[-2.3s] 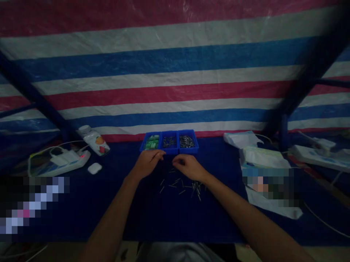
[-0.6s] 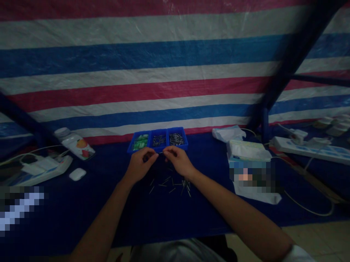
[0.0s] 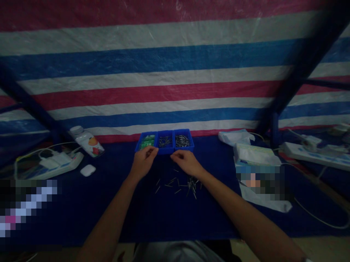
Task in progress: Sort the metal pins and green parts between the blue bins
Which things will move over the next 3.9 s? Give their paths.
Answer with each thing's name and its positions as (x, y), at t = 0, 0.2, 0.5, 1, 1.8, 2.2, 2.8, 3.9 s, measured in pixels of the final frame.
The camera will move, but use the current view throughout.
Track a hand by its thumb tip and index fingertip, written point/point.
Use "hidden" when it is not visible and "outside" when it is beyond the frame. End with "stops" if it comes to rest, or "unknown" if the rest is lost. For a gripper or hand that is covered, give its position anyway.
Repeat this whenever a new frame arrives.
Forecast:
thin metal pin: (158, 182) (158, 182) (159, 182) (159, 181) (161, 179) (163, 178) (164, 160) (156, 151)
left hand: (158, 148)/(158, 152) (164, 164)/(164, 164) (159, 182)/(158, 177) (159, 181)/(159, 179) (160, 176)/(161, 177) (161, 176)/(162, 176) (164, 160)/(165, 161) (157, 149)/(155, 151)
right hand: (171, 156)/(171, 160) (177, 170)/(175, 167) (179, 167)/(172, 167) (178, 166)/(173, 167) (172, 150)/(175, 158) (171, 152)/(173, 159) (165, 164)/(163, 160) (164, 166)/(166, 166)

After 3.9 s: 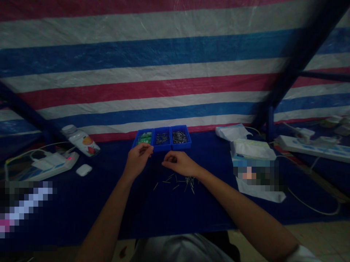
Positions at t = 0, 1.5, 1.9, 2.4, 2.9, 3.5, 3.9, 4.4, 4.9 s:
thin metal pin: (156, 186) (165, 155) (164, 155) (164, 152) hidden hidden hidden hidden hidden
left hand: (153, 146)/(152, 148) (165, 155)/(166, 157) (165, 156)/(162, 151) (163, 150)/(161, 147) (154, 145)/(153, 145) (155, 146)/(154, 146) stops
right hand: (162, 163)/(163, 162) (165, 159)/(159, 151) (167, 160)/(160, 150) (167, 155)/(163, 152) (169, 146)/(167, 147) (167, 179)/(167, 180) (166, 176)/(166, 176) (165, 174)/(164, 176) (166, 179)/(162, 181)

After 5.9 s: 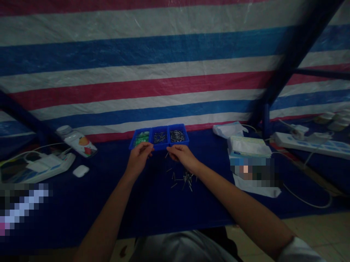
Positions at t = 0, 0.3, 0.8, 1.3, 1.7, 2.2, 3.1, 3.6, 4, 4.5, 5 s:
left hand: (153, 145)/(153, 146) (154, 148)/(154, 149) (159, 156)/(160, 152) (159, 155)/(160, 156) (165, 153)/(165, 157) (150, 142)/(152, 145) (173, 179)/(173, 177) (169, 173)/(171, 173) (164, 167)/(166, 168) (164, 158)/(164, 160) (140, 142)/(146, 139)
right hand: (166, 148)/(170, 156) (167, 156)/(169, 159) (169, 162)/(165, 159) (168, 162)/(165, 160) (167, 154)/(164, 155) (163, 150)/(162, 148) (166, 153)/(164, 155) (167, 154)/(164, 155) (167, 155)/(165, 156) (166, 153)/(168, 160) (167, 146)/(171, 154)

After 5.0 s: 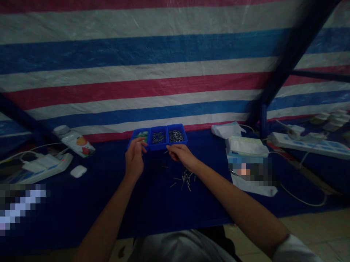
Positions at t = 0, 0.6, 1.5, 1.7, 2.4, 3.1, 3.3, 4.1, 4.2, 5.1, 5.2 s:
thin metal pin: (173, 185) (173, 185) (173, 185) (173, 185) (173, 185) (173, 185) (173, 185) (172, 186) (172, 186) (166, 153) (168, 150)
thin metal pin: (165, 167) (165, 167) (166, 164) (166, 164) (168, 161) (162, 154) (164, 152) (152, 146) (152, 145) hidden hidden
left hand: (139, 141)/(145, 139) (159, 159)/(161, 158) (164, 163)/(165, 166) (164, 163)/(165, 166) (165, 161)/(169, 159) (162, 154)/(159, 153) (163, 155)/(161, 154) (153, 145)/(153, 146) (153, 145)/(153, 147) (162, 152)/(163, 156) (159, 150)/(161, 153)
right hand: (165, 146)/(170, 154) (165, 150)/(164, 151) (188, 167)/(187, 166) (242, 179)/(242, 178) (274, 185)/(274, 177) (165, 155)/(163, 154) (166, 152)/(165, 154) (174, 192)/(172, 185) (174, 191)/(173, 188) (168, 151)/(166, 149) (170, 146)/(170, 149)

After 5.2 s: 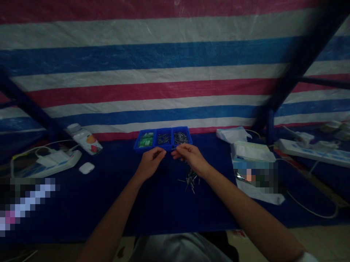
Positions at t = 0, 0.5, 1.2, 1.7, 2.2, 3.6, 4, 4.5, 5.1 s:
thin metal pin: (182, 180) (182, 180) (174, 176) (172, 164) (174, 176) (163, 153) hidden hidden hidden
left hand: (165, 151)/(166, 154) (161, 148)/(161, 151) (164, 151)/(164, 153) (163, 150)/(164, 152) (159, 149)/(159, 151) (161, 151)/(161, 158) (157, 151)/(158, 158) (159, 151)/(158, 156) (171, 165)/(172, 164)
right hand: (176, 148)/(176, 151) (172, 154)/(174, 158) (176, 179)/(174, 178) (172, 161)/(168, 158) (174, 155)/(180, 163) (164, 153)/(162, 150) (175, 156)/(170, 154) (179, 159)/(176, 161) (177, 161)/(175, 163)

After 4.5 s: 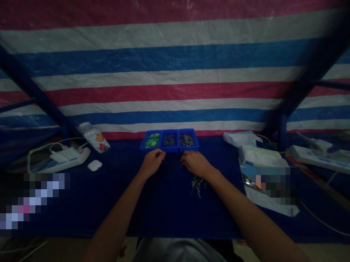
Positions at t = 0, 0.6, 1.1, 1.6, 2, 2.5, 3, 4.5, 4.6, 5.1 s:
left hand: (165, 152)/(164, 158) (176, 167)/(178, 166) (172, 156)/(173, 160) (166, 148)/(169, 150) (153, 140)/(159, 142) (171, 154)/(172, 154) (172, 156)/(173, 155) (174, 158)/(175, 161) (175, 157)/(174, 162) (160, 145)/(164, 148)
right hand: (185, 161)/(181, 163) (183, 164)/(181, 165) (175, 155)/(172, 153) (174, 153)/(177, 160) (177, 148)/(177, 150) (191, 165)/(187, 161) (190, 164)/(185, 164) (174, 156)/(172, 154) (175, 156)/(172, 155) (182, 143)/(181, 145)

